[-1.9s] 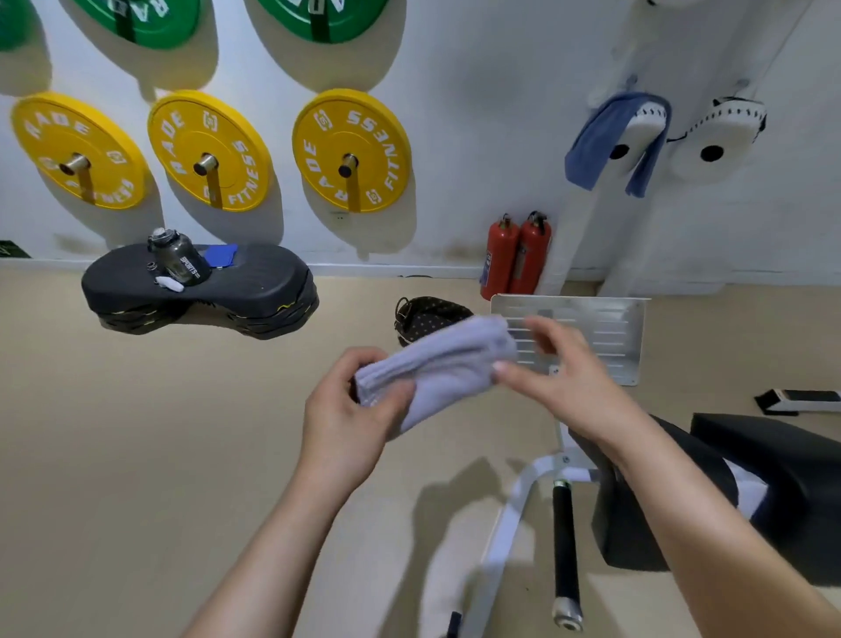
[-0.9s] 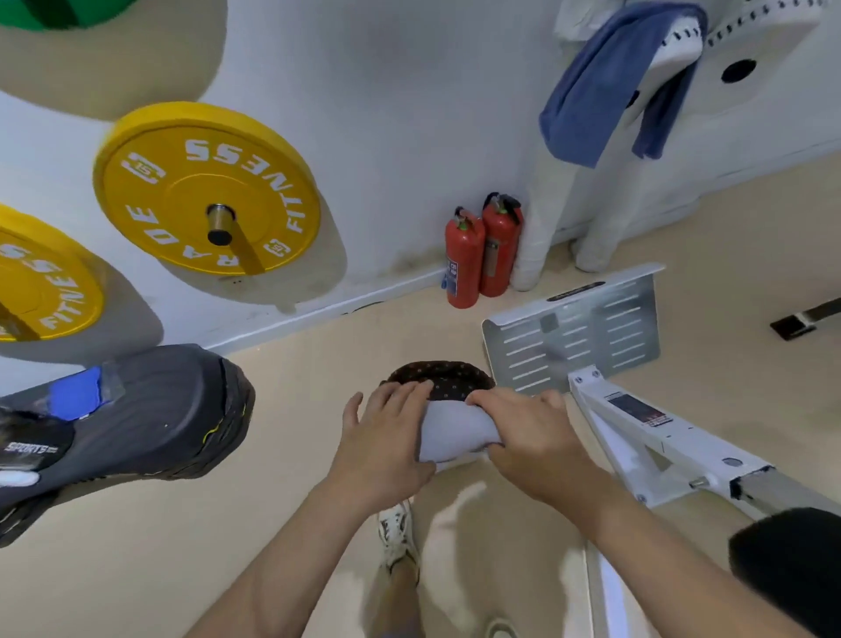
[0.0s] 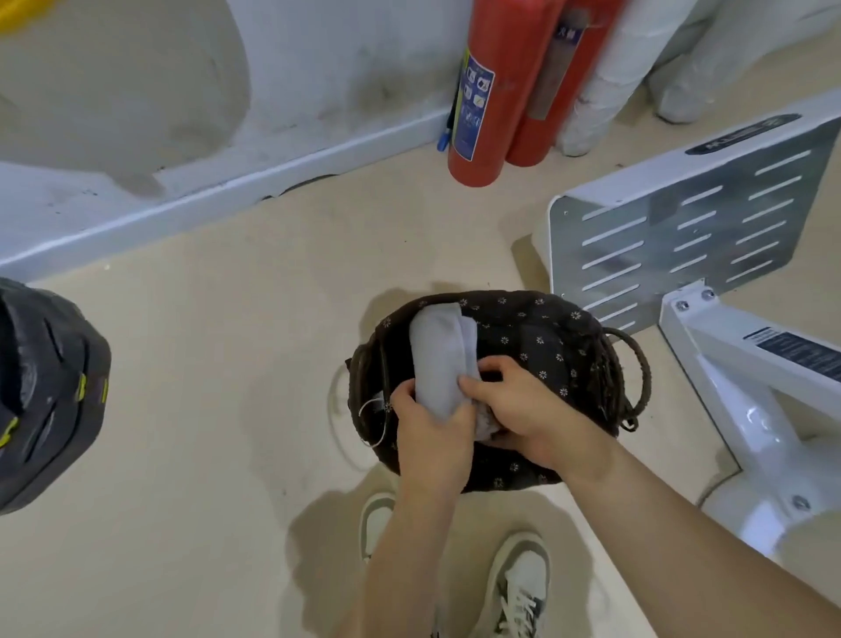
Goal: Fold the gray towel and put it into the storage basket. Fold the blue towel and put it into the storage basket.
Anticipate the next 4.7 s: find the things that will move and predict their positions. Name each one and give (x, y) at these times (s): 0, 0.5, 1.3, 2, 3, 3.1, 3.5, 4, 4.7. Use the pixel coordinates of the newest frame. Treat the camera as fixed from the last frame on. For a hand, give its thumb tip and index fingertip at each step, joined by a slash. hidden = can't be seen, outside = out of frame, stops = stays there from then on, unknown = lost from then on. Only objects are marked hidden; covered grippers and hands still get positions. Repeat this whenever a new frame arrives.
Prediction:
gray towel: (447, 368) (419, 367) (435, 415) (439, 351) (460, 412) stops
left hand: (467, 394)/(423, 377) (442, 418)/(441, 367) (441, 356)/(443, 322) (433, 388)/(451, 353) (615, 134)/(653, 140) unknown
right hand: (455, 381)/(466, 367) (438, 398)/(433, 386) (423, 380)/(434, 368) (448, 394)/(460, 361) outside/(814, 147) unknown

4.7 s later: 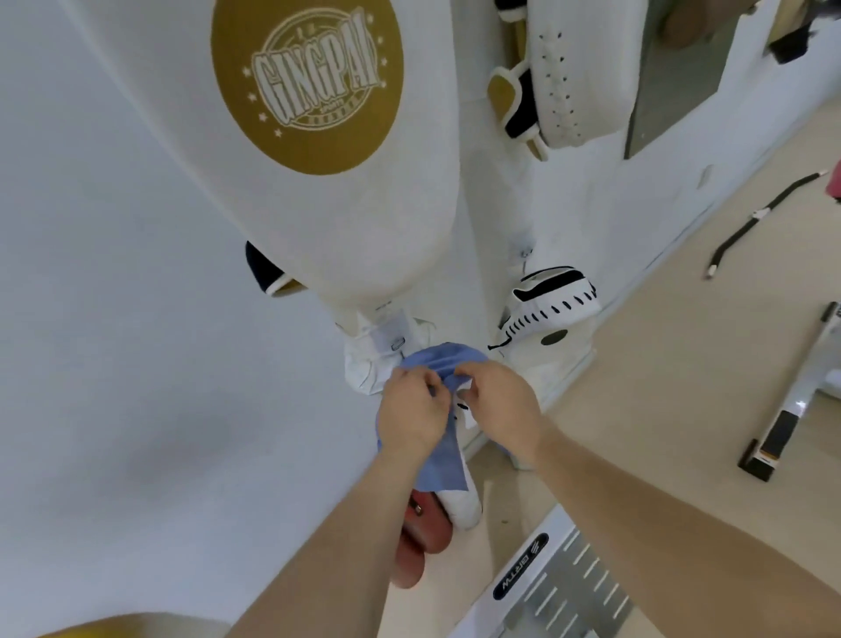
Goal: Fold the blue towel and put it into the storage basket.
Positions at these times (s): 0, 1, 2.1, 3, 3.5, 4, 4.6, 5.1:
blue towel: (444, 401) outside hidden hidden hidden outside outside outside
left hand: (436, 385)/(435, 399) outside unknown
right hand: (464, 384)/(456, 381) outside unknown

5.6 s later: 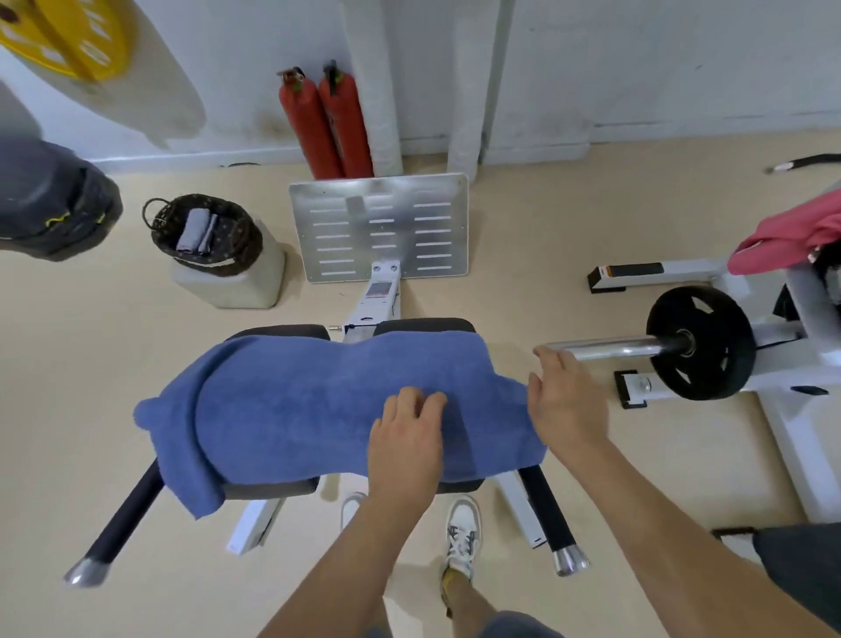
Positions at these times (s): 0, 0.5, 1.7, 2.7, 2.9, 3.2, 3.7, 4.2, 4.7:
blue towel: (342, 410) (334, 416) (260, 404) (270, 407) (264, 411) (213, 417) (249, 448) (412, 413) (422, 408)
left hand: (427, 446)/(433, 418) (191, 458)/(205, 448) (104, 394)/(120, 347) (113, 370)/(133, 344) (108, 363)/(125, 345) (66, 354)/(81, 332) (200, 327)/(213, 282) (404, 367)/(439, 323) (403, 329)/(416, 329)
right hand: (533, 374)/(534, 355) (397, 393)/(402, 390) (89, 424)/(120, 384) (120, 479)/(85, 473) (120, 481)/(102, 484) (115, 515)/(77, 515) (310, 557)/(293, 544) (523, 466)/(523, 445) (485, 333)/(496, 359)

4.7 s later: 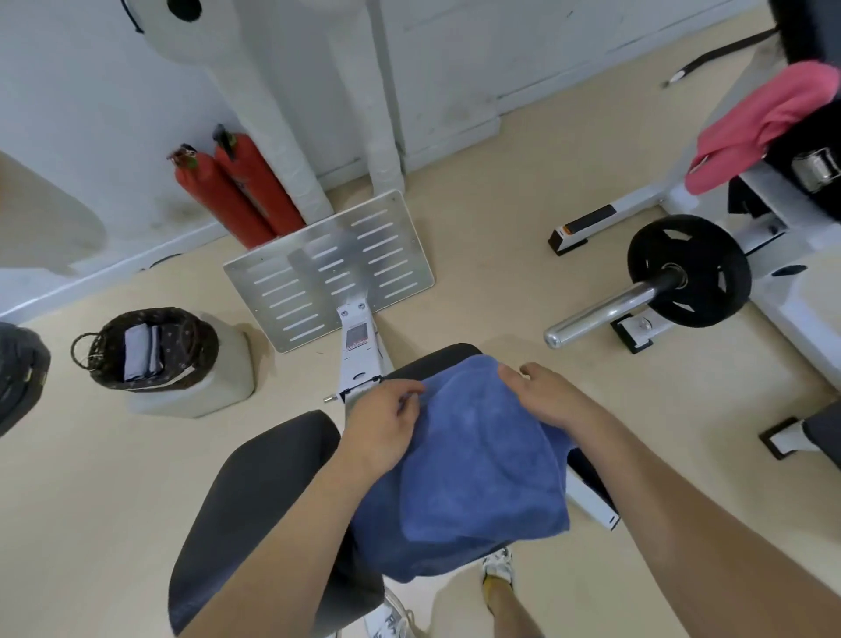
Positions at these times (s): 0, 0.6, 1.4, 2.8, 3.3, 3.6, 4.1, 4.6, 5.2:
blue towel: (467, 467) (482, 452) (495, 438) (253, 292) (353, 489) (361, 506) (365, 527) (359, 529) (350, 544)
left hand: (412, 391)/(425, 383) (501, 363)/(500, 369) (508, 334)/(510, 327) (16, 289)/outside (219, 627)/(230, 621) outside/(243, 624) outside outside (498, 589)/(499, 570)
right hand: (499, 359)/(516, 376) (506, 355)/(498, 356) (515, 342)/(521, 340) (435, 244)/(447, 235) (509, 467)/(497, 475) (515, 482)/(501, 482) (515, 522)/(512, 499) (505, 537)/(500, 519) (515, 575)/(504, 552)

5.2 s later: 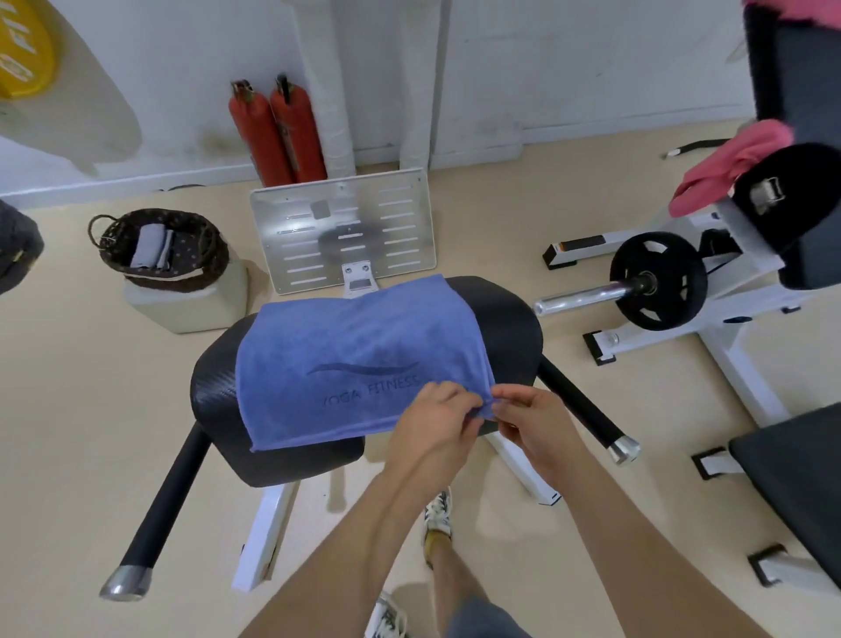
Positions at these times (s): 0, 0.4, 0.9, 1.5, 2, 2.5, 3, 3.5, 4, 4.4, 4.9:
blue towel: (361, 362) (364, 361) (363, 359) (368, 357) (367, 357) (368, 373) (370, 401) (372, 411) (364, 346) stops
left hand: (479, 408)/(481, 401) (489, 394)/(477, 394) (477, 410)/(484, 408) (275, 427)/(248, 440) (276, 429)/(273, 437) (265, 481)/(248, 487) (271, 546)/(271, 504) (262, 548)/(275, 536) (226, 329)/(241, 324) (235, 314)/(245, 314) (240, 317)/(253, 319)
right hand: (493, 410)/(485, 395) (496, 409)/(484, 390) (495, 382)/(489, 397) (502, 399)/(502, 384) (500, 379)/(489, 375) (514, 414)/(503, 403) (513, 460)/(498, 435) (517, 464)/(510, 459) (466, 282)/(458, 283) (448, 274)/(444, 279) (437, 279)/(435, 281)

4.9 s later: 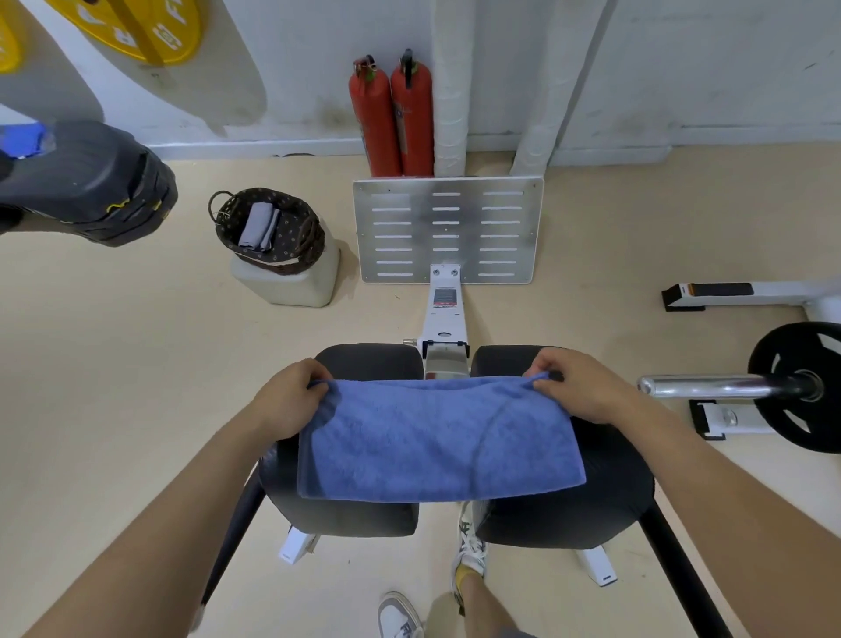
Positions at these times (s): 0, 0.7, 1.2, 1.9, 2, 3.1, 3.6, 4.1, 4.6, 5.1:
blue towel: (440, 438) (443, 432) (386, 369) (333, 462) (334, 458) (342, 447) (325, 465) (318, 485) (314, 491) (311, 502)
left hand: (318, 379)/(329, 384) (338, 379)/(344, 378) (237, 351)/(254, 349) (350, 602)/(373, 559) (365, 623)/(382, 558) (287, 359)/(289, 355) (280, 517)/(268, 514) (266, 536)/(273, 511) (292, 607)/(288, 525) (283, 600)/(328, 536)
right hand: (535, 380)/(532, 381) (531, 387)/(523, 389) (503, 305)/(489, 297) (399, 373)/(391, 368) (391, 363)/(383, 347) (384, 339)/(389, 326) (383, 506)/(401, 502) (380, 522)/(391, 536) (368, 554)/(369, 549) (358, 542)/(363, 500)

